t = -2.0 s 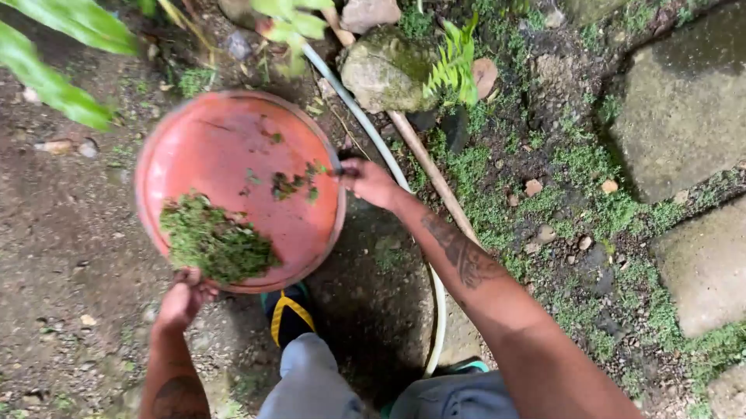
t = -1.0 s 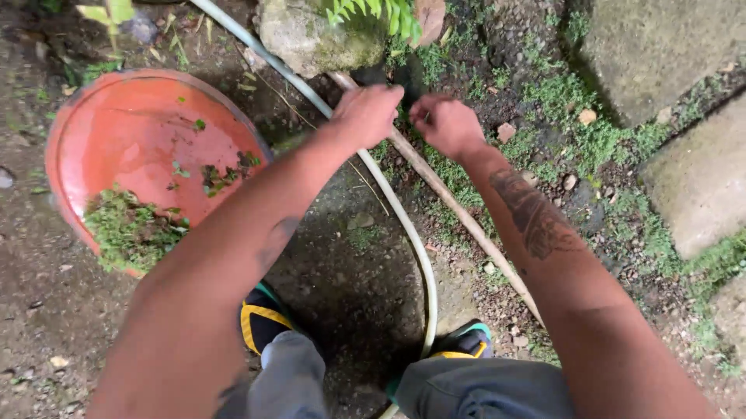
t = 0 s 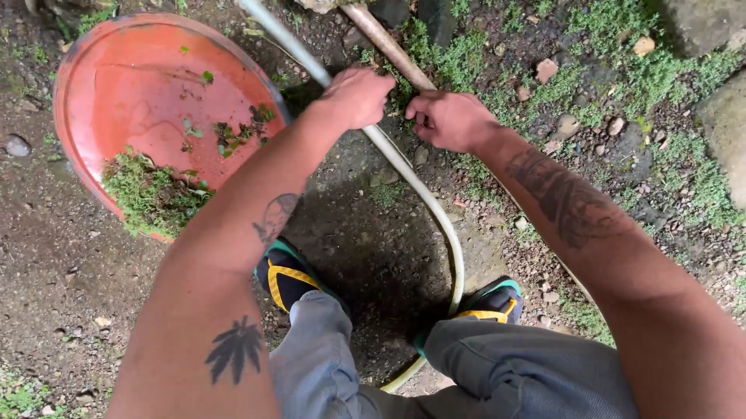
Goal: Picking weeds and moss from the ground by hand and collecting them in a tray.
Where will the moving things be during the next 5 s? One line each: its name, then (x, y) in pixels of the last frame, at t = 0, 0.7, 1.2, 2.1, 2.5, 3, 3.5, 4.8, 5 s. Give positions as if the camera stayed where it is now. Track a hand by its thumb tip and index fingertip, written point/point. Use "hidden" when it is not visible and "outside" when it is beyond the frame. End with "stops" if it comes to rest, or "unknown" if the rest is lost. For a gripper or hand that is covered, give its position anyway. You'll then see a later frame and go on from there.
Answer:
left hand: (372, 105)/(381, 104) (378, 77)/(378, 83) (393, 125)/(392, 124) (370, 106)/(378, 99) (392, 108)/(400, 90) (402, 109)/(395, 101) (346, 108)/(351, 111) (380, 111)/(380, 114) (359, 114)/(363, 117)
right hand: (417, 134)/(408, 124) (415, 139)/(409, 129) (409, 138)/(405, 128) (435, 117)/(431, 117) (431, 131)/(422, 113) (416, 116)/(414, 117) (410, 113)/(402, 113) (416, 98)/(411, 90) (413, 96)/(405, 88)

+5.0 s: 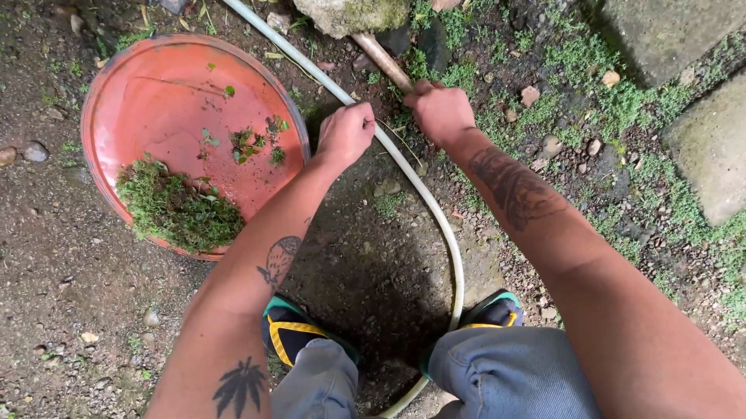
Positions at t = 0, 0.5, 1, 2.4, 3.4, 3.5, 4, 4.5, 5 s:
left hand: (372, 127)/(374, 131) (383, 138)/(385, 139) (407, 129)/(407, 116) (226, 152)/(219, 156) (187, 218)/(187, 214) (200, 206)/(200, 200) (336, 102)/(341, 105) (377, 89)/(375, 68) (369, 91)/(372, 71)
right hand: (419, 113)/(412, 107) (418, 113)/(412, 116) (418, 124)/(416, 121) (287, 154)/(284, 151) (244, 190)/(235, 184) (262, 159)/(258, 155) (418, 99)/(416, 102) (418, 125)/(412, 123) (403, 138)/(396, 141)

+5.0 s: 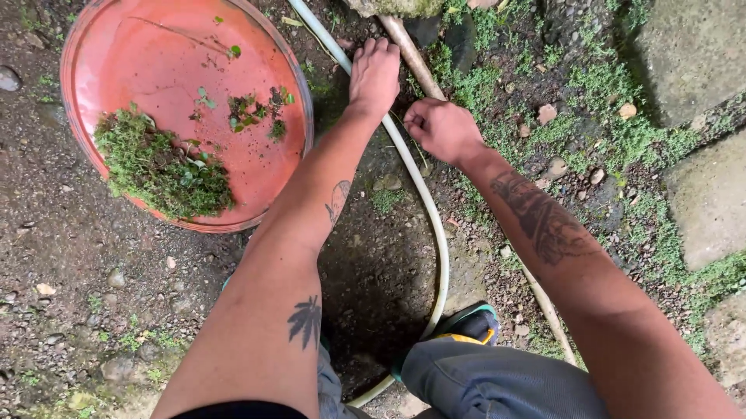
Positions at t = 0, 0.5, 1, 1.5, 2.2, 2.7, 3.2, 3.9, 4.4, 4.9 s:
left hand: (385, 73)/(392, 52) (387, 68)/(388, 53) (388, 72)/(388, 60) (393, 82)/(391, 59) (333, 51)/(330, 34) (215, 102)/(215, 64) (218, 73)/(214, 72) (388, 184)/(388, 183) (372, 194)/(393, 200) (368, 209)/(393, 196)
right hand: (415, 129)/(407, 131) (432, 119)/(424, 119) (432, 110)/(422, 94) (427, 103)/(433, 100) (402, 86)/(406, 84) (262, 148)/(257, 153) (331, 116)/(347, 119) (439, 106)/(435, 109) (434, 118)/(437, 116) (432, 114)/(435, 114)

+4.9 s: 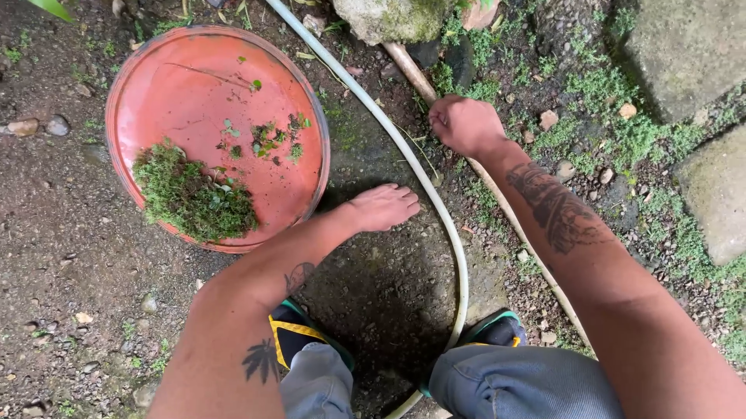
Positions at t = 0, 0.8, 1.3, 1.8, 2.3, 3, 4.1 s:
left hand: (383, 223)/(407, 209) (382, 111)/(383, 100) (242, 110)/(236, 111) (269, 64)/(245, 79) (331, 47)/(318, 64) (353, 61)/(342, 77) (358, 99)/(352, 102)
right hand: (438, 129)/(441, 129) (432, 133)/(432, 128) (375, 136)/(362, 139) (400, 160)/(391, 169) (470, 120)/(472, 112) (465, 120)/(473, 119) (367, 94)/(371, 104)

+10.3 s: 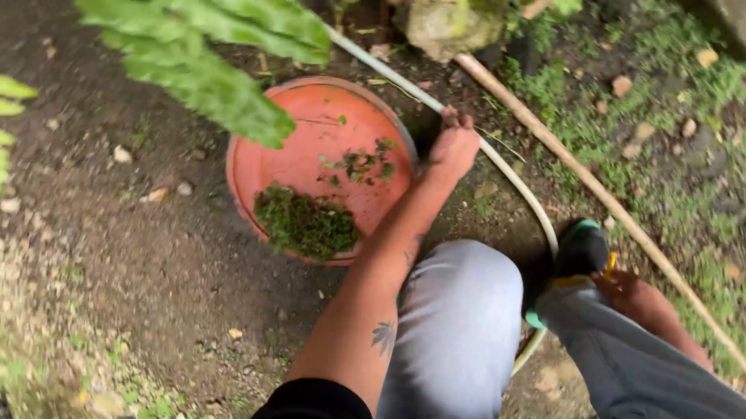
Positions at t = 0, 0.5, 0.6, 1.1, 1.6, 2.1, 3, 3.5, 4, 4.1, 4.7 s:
left hand: (464, 139)/(463, 119) (445, 126)/(442, 129) (425, 114)/(422, 116) (430, 123)/(436, 116) (464, 97)/(467, 84) (484, 131)/(494, 112) (467, 160)/(480, 140) (390, 153)/(396, 148) (335, 169)/(341, 168) (336, 168)/(343, 166) (329, 158)/(338, 162)
right hand: (596, 276)/(601, 280) (542, 133)/(542, 127) (520, 108)/(520, 101) (500, 107)/(497, 103) (512, 136)/(502, 124) (522, 125)/(515, 116) (497, 126)/(493, 126) (413, 141)/(410, 141) (375, 150)/(369, 154) (370, 152)/(369, 158) (462, 86)/(457, 95)

